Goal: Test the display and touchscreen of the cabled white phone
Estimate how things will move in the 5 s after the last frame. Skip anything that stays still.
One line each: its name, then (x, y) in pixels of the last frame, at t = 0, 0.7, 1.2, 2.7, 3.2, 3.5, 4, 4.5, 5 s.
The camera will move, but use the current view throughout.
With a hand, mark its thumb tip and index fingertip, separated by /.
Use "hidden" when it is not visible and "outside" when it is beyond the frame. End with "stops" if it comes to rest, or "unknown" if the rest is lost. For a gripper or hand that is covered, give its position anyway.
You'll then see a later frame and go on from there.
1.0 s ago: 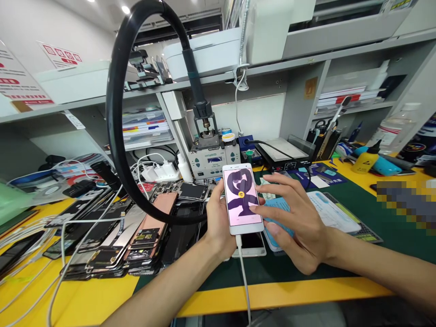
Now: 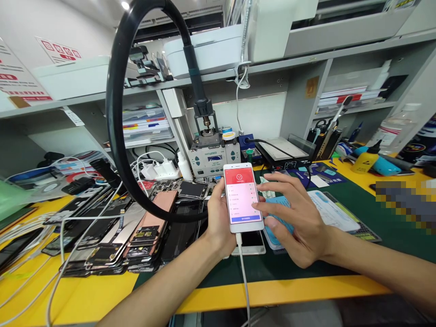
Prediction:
white phone with charging cable: (243, 197) (244, 198) (244, 197) (236, 195) (234, 194) (233, 195) (242, 199) (249, 205) (252, 207)
left hand: (232, 180)/(257, 180) (232, 179)/(258, 180) (231, 180)/(259, 182) (223, 173)/(246, 176) (218, 170)/(246, 177) (218, 171)/(246, 176) (227, 175)/(252, 176) (233, 178)/(259, 180) (236, 180)/(261, 182)
right hand: (273, 223)/(256, 211) (274, 224)/(256, 215) (279, 217)/(263, 212) (261, 208)/(244, 192) (261, 218)/(241, 203) (260, 220)/(241, 204) (266, 213)/(249, 194) (265, 210)/(251, 186) (264, 208)/(251, 184)

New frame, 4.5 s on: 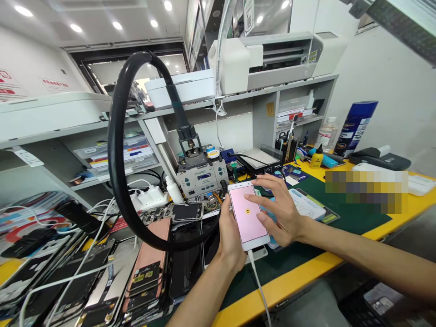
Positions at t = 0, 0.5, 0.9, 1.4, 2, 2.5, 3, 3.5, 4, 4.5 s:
left hand: (230, 194)/(250, 190) (233, 195)/(252, 192) (236, 195)/(254, 192) (237, 196)/(254, 192) (236, 196)/(254, 192) (236, 196)/(255, 193) (241, 197)/(261, 197) (242, 197)/(263, 199) (239, 197)/(258, 196) (237, 196)/(252, 192)
right hand: (262, 215)/(247, 198) (260, 214)/(247, 196) (258, 216)/(245, 198) (262, 216)/(249, 200) (264, 215)/(251, 202) (265, 215)/(251, 203) (271, 208)/(257, 200) (270, 207)/(257, 201) (266, 214)/(253, 201) (258, 218)/(244, 199)

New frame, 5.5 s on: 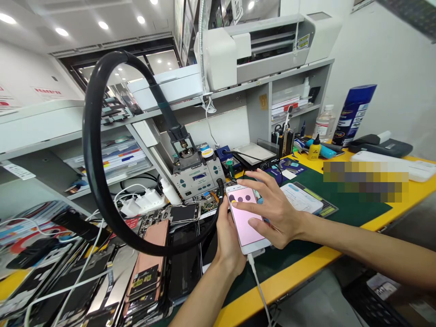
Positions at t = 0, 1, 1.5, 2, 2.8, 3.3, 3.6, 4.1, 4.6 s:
left hand: (229, 196)/(247, 191) (227, 196)/(247, 193) (227, 196)/(247, 192) (227, 194)/(247, 192) (227, 196)/(254, 197) (233, 198)/(256, 200) (232, 197)/(257, 203) (231, 197)/(251, 196) (232, 197)/(250, 193)
right hand: (253, 222)/(236, 208) (259, 224)/(244, 218) (263, 221)/(250, 220) (267, 212)/(254, 212) (262, 200)/(250, 198) (260, 196)/(248, 190) (261, 198)/(248, 190) (254, 209)/(238, 194) (250, 212)/(234, 197)

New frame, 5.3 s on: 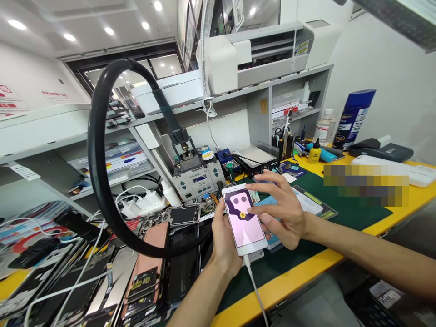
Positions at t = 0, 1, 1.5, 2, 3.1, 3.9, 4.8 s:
white phone with charging cable: (244, 218) (244, 218) (244, 218) (244, 218) (242, 216) (227, 207) (233, 208)
left hand: (229, 199)/(252, 200) (228, 200)/(254, 200) (231, 200)/(254, 201) (229, 200)/(255, 201) (225, 198)/(247, 195) (216, 196)/(235, 196) (216, 196)/(249, 195)
right hand: (267, 217)/(250, 213) (266, 211)/(251, 209) (265, 215)/(251, 212) (266, 212)/(250, 208) (272, 217)/(255, 215) (267, 190)/(255, 183) (264, 234)/(247, 234)

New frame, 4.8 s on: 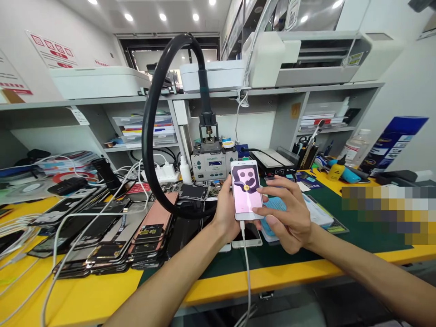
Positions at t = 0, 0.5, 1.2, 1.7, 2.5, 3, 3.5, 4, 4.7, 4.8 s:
white phone with charging cable: (247, 190) (248, 192) (247, 194) (246, 194) (243, 194) (243, 193) (247, 195) (248, 196) (252, 198) (253, 198)
left hand: (233, 175)/(264, 183) (236, 178)/(261, 183) (235, 179)/(261, 184) (236, 181)/(259, 186) (231, 180)/(255, 185) (231, 179)/(257, 186) (234, 179)/(260, 183) (235, 179)/(258, 184) (241, 182)/(264, 188) (241, 182)/(264, 188)
right hand: (271, 219)/(256, 214) (268, 221)/(253, 216) (271, 212)/(255, 207) (267, 205)/(254, 194) (266, 205)/(253, 201) (268, 200)/(254, 196) (269, 199)/(256, 187) (268, 210)/(252, 201) (269, 201)/(258, 186) (269, 201)/(258, 186)

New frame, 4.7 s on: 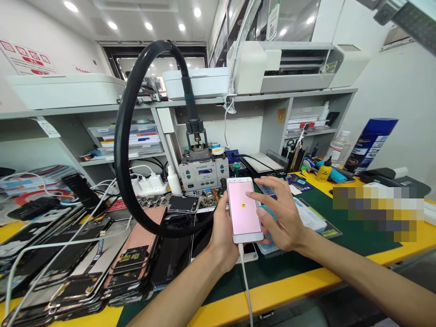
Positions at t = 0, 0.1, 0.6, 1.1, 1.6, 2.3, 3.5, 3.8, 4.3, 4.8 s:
right hand: (262, 212)/(249, 196) (262, 212)/(249, 196) (259, 215)/(246, 196) (257, 214)/(244, 195) (256, 215)/(244, 194) (256, 216)/(244, 195) (266, 208)/(253, 193) stops

